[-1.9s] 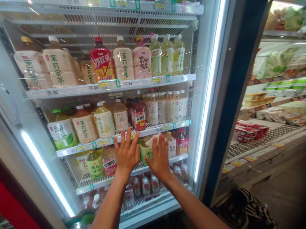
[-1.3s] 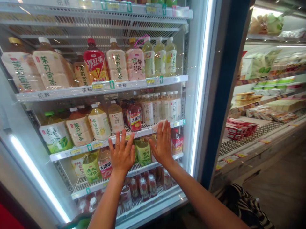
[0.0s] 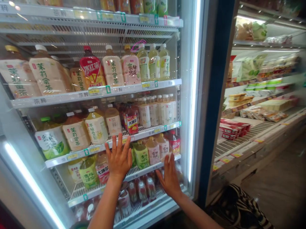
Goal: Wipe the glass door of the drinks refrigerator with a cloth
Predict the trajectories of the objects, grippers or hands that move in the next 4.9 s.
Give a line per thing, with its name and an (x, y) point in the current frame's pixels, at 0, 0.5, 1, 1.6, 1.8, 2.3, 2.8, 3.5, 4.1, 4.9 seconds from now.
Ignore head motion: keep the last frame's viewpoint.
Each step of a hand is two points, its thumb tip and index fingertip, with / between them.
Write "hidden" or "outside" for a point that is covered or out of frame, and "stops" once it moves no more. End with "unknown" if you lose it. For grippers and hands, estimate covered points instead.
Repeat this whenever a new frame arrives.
white cloth: (169, 160) (155, 146) (136, 135) (122, 118) (121, 116) (126, 119) (129, 119) (121, 138) (124, 118) (129, 151)
left hand: (129, 149)/(129, 137) (129, 151)/(129, 138) (105, 118)/(103, 100) (105, 128)/(101, 112) stops
right hand: (157, 163)/(168, 151) (144, 154)/(154, 139) (124, 147)/(132, 126) (115, 138)/(120, 115) (113, 138)/(118, 116) (118, 142)/(122, 118) (122, 142)/(127, 119) (122, 157)/(113, 133) (125, 141)/(117, 118) (133, 168)/(123, 147)

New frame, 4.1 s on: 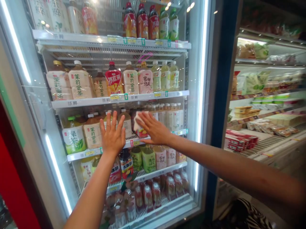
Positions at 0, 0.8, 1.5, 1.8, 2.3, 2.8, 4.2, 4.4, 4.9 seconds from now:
white cloth: (141, 121) (143, 151) (167, 120) (166, 147) (172, 142) (172, 134) (140, 114) (140, 148) (140, 147)
right hand: (140, 142)/(136, 120) (146, 167)/(139, 146) (156, 140)/(163, 120) (157, 158)/(163, 138) (161, 153)/(171, 134) (160, 145)/(172, 128) (127, 135)/(140, 114) (129, 161)/(137, 140) (130, 162)/(138, 142)

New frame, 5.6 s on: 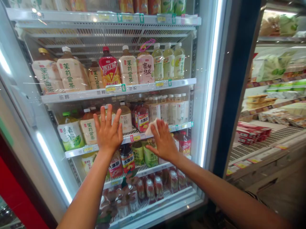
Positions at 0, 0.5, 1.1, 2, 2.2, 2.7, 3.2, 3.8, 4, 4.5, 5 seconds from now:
white cloth: (155, 128) (154, 137) (136, 139) (140, 172) (146, 129) (169, 118) (189, 111) (117, 79) (87, 109) (103, 106) (116, 119)
left hand: (121, 125)/(120, 110) (121, 125)/(120, 110) (120, 153)/(120, 142) (120, 167)/(120, 157) (120, 167)/(119, 157) (140, 159)/(142, 146) (156, 146)/(165, 133) (112, 111)/(105, 79) (109, 126)/(102, 98) (110, 115)/(112, 95) (121, 124)/(123, 105)
right hand: (146, 144)/(153, 125) (144, 153)/(151, 133) (129, 155)/(133, 139) (132, 182)/(137, 163) (135, 149)/(145, 131) (157, 136)/(169, 119) (174, 125)/(190, 110) (112, 105)/(114, 79) (98, 133)/(90, 117) (136, 119)/(125, 100) (135, 130)/(132, 107)

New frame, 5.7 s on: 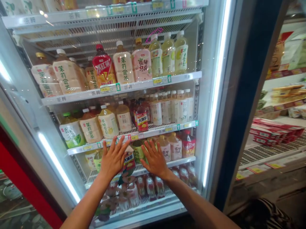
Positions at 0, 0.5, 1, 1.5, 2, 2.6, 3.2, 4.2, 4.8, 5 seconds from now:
white cloth: (124, 149) (123, 153) (117, 151) (116, 156) (121, 151) (115, 142) (112, 155) (123, 160) (123, 168) (110, 156)
left hand: (125, 152)/(127, 140) (127, 157)/(130, 146) (119, 156)/(123, 145) (117, 160)/(122, 149) (124, 156)/(129, 145) (119, 150)/(120, 137) (111, 162)/(114, 152) (136, 173)/(135, 156) (133, 180)/(132, 164) (122, 166)/(119, 151)

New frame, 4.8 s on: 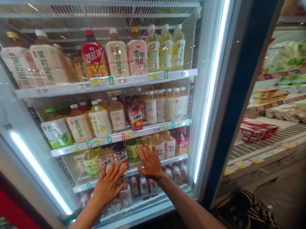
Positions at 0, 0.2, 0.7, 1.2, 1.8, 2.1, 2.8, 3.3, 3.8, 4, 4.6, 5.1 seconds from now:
white cloth: (115, 170) (100, 157) (107, 172) (118, 171) (117, 154) (118, 141) (104, 160) (87, 173) (88, 166) (81, 120) (135, 101) (144, 106)
left hand: (126, 181)/(125, 165) (115, 168)/(111, 151) (118, 180)/(116, 164) (129, 181)/(130, 163) (127, 167)/(128, 148) (129, 158)/(125, 136) (116, 171)/(115, 152) (105, 178)/(99, 161) (104, 170)/(96, 154) (107, 135)/(95, 113) (147, 122)/(146, 97) (155, 129)/(158, 108)
right hand: (138, 162)/(136, 150) (138, 162)/(137, 150) (138, 162)/(137, 150) (138, 162)/(136, 150) (138, 161)/(135, 151) (138, 161)/(135, 150) (138, 162)/(136, 150) (139, 161)/(138, 151) (139, 161)/(137, 151) (138, 161)/(136, 150) (167, 136)/(174, 124) (168, 133)/(173, 120)

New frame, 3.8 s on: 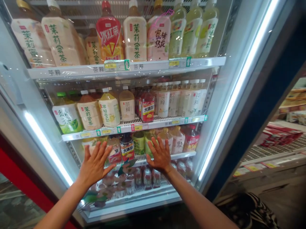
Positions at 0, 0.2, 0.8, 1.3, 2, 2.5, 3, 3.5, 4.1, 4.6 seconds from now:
white cloth: (99, 152) (95, 104) (155, 87) (163, 93) (138, 131) (129, 141) (111, 136) (109, 122) (129, 139) (120, 124)
left hand: (114, 158)/(108, 141) (120, 123)/(110, 97) (164, 112)/(169, 83) (171, 121)/(180, 96) (147, 151)/(155, 131) (136, 156)/(143, 137) (122, 152)/(124, 133) (127, 141)/(125, 117) (134, 154)/(139, 135) (132, 142)/(137, 121)
right hand: (148, 153)/(148, 142) (147, 153)/(147, 141) (182, 130)/(194, 117) (184, 126)/(193, 112) (185, 127)/(192, 114) (174, 131)/(182, 118) (145, 133)/(147, 117) (145, 133)/(148, 117) (147, 132)/(149, 117) (149, 132)/(148, 117)

